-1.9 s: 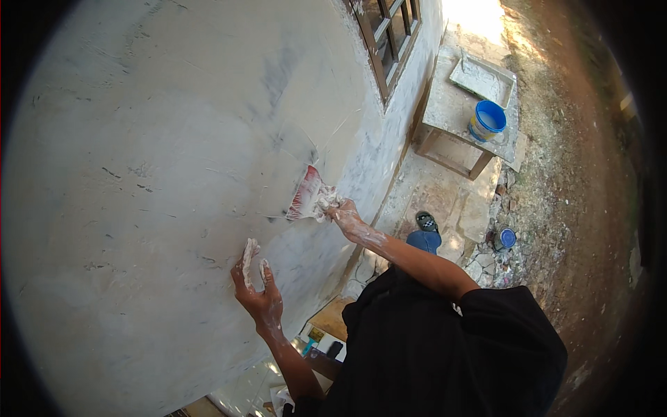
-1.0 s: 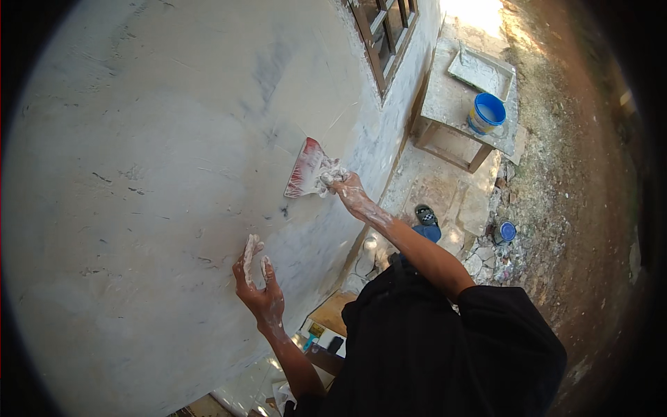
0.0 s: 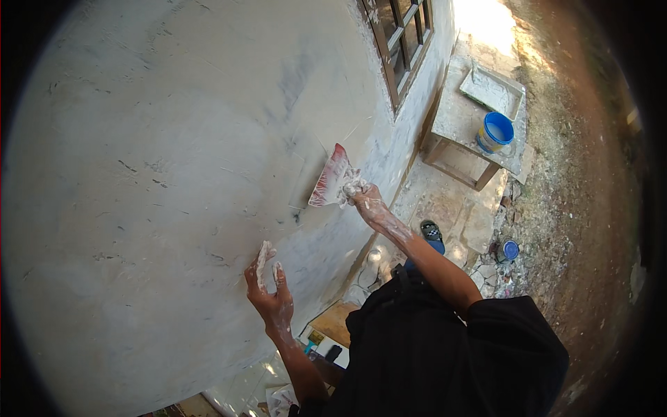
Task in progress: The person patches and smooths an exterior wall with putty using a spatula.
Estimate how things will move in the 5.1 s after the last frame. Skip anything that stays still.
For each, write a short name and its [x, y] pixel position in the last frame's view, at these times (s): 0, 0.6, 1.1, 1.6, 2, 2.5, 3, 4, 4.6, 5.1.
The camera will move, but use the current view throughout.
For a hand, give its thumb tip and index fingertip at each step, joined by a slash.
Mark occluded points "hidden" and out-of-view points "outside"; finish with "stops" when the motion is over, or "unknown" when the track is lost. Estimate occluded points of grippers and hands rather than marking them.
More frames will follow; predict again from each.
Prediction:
wide red putty spatula: [335, 179] [354, 180] [317, 135] [306, 83] [351, 106] [361, 124] [352, 106] [358, 132] [345, 116] [322, 113]
small putty-covered scraper: [265, 265] [272, 262] [278, 259] [288, 252] [309, 233] [346, 208] [375, 203] [377, 158] [383, 113] [391, 31]
right hand: [343, 190]/[342, 191] [362, 191]/[361, 194] [329, 152]/[330, 153] [329, 97]/[330, 101] [364, 117]/[364, 121] [376, 131]/[374, 132] [365, 112]/[365, 114] [387, 138]/[379, 133] [378, 123]/[374, 121] [385, 29]/[392, 39]

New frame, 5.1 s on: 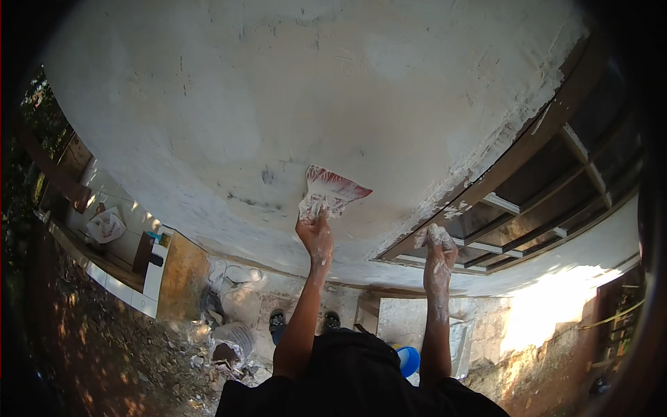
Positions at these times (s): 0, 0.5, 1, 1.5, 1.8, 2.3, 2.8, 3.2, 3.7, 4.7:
wide red putty spatula: [330, 192] [317, 174] [282, 219] [261, 216] [242, 239] [263, 205] [269, 199] [230, 223] [230, 233] [275, 199]
small putty-covered scraper: [432, 236] [456, 223] [454, 220] [449, 220] [450, 217] [444, 218] [442, 210] stops
left hand: [322, 207]/[318, 200] [311, 210]/[307, 201] [283, 236]/[278, 228] [262, 230]/[258, 225] [247, 249]/[246, 245] [274, 224]/[277, 230] [284, 214]/[285, 219] [240, 228]/[244, 233] [245, 240]/[238, 232] [294, 219]/[281, 208]
right hand: [431, 229]/[423, 239] [454, 217]/[449, 218] [452, 217]/[448, 219] [451, 218]/[447, 214] [452, 211]/[444, 215] [445, 211]/[438, 211] [446, 209]/[440, 206] [445, 206]/[442, 199] [439, 210]/[438, 198] [447, 209]/[439, 204]

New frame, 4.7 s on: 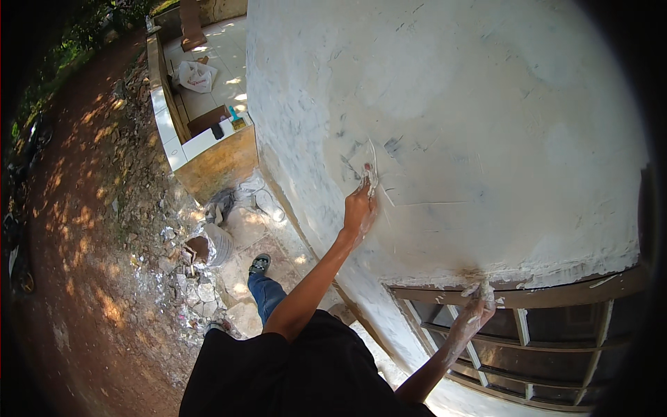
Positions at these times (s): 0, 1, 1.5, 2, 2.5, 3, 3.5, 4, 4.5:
wide red putty spatula: [371, 169] [334, 141] [337, 153] [323, 147] [311, 143] [334, 178] [351, 189] [360, 173] [355, 167]
left hand: [370, 197]/[369, 180] [318, 140]/[321, 131] [335, 173]/[335, 171] [330, 170]/[331, 167] [320, 162]/[320, 163] [342, 190]/[340, 185] [349, 206]/[346, 194] [350, 177]/[348, 169] [344, 178]/[340, 172]

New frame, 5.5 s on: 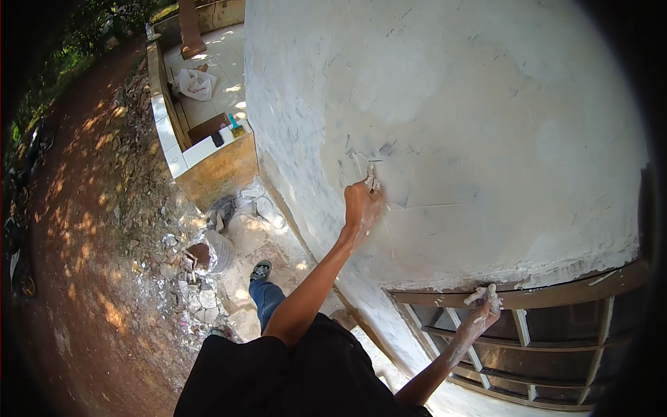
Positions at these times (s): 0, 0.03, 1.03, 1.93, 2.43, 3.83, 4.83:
wide red putty spatula: [370, 174] [369, 174] [335, 167] [366, 195] [360, 197] [321, 187] [318, 176]
small putty-covered scraper: [485, 296] [486, 297] [486, 295] [484, 294] [369, 237] hidden hidden
left hand: [377, 189]/[376, 199] [373, 191]/[372, 201] [343, 177]/[341, 183] [365, 214]/[363, 203] [335, 209]/[336, 198] [300, 185]/[315, 188] [290, 164]/[315, 183]
right hand: [493, 288]/[477, 292] [494, 289]/[478, 292] [495, 294]/[484, 284] [492, 295]/[485, 283] [357, 240]/[361, 232] [291, 189]/[320, 180] [290, 200]/[317, 185]

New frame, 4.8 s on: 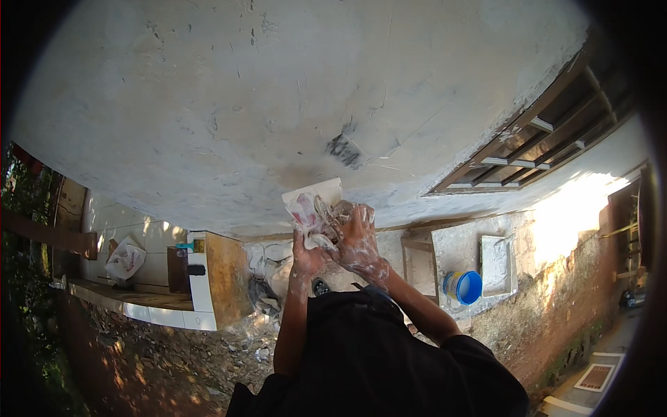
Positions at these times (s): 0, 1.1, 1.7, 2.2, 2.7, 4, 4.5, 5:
wide red putty spatula: [313, 206] [292, 214] [335, 200] [370, 185] [316, 156] [304, 182] [306, 166] [314, 164]
small putty-covered scraper: hidden hidden hidden [334, 203] [282, 223] [257, 208] [237, 190] [239, 194]
left hand: [286, 227]/[318, 213] [273, 228]/[299, 212] [318, 216]/[321, 207] [336, 208]/[340, 197] [290, 226]/[294, 216] [267, 215]/[269, 203] [248, 194]/[245, 180] [249, 199]/[244, 180]
right hand: [325, 247]/[326, 214] [378, 155]/[362, 160] [348, 229]/[347, 223] [371, 210]/[375, 199] [292, 178]/[299, 175] [298, 213]/[305, 205] [291, 198]/[298, 187] [300, 196]/[306, 187]

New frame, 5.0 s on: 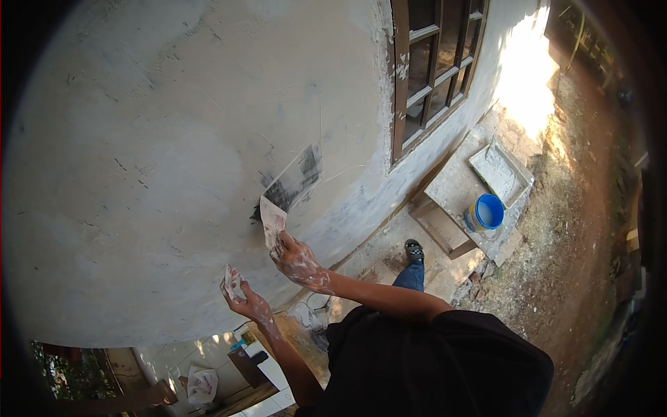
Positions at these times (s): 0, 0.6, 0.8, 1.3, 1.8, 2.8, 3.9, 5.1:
wide red putty spatula: [272, 221] [267, 228] [311, 207] [294, 216] [266, 229] [339, 158] [300, 212] [298, 216]
small putty-covered scraper: [233, 283] [239, 281] [235, 285] [236, 290] [236, 295] [239, 297] [241, 294] [258, 288]
left hand: [243, 281]/[229, 270] [249, 280]/[234, 269] [246, 284]/[231, 273] [245, 289]/[231, 278] [246, 291]/[235, 282] [246, 292]/[235, 285] [250, 292]/[237, 281] [266, 286]/[252, 276]
right hand: [280, 252]/[279, 242] [272, 260]/[272, 247] [310, 235]/[311, 223] [298, 244]/[297, 235] [275, 262]/[272, 252] [356, 182]/[353, 174] [306, 246]/[306, 235] [307, 238]/[306, 230]

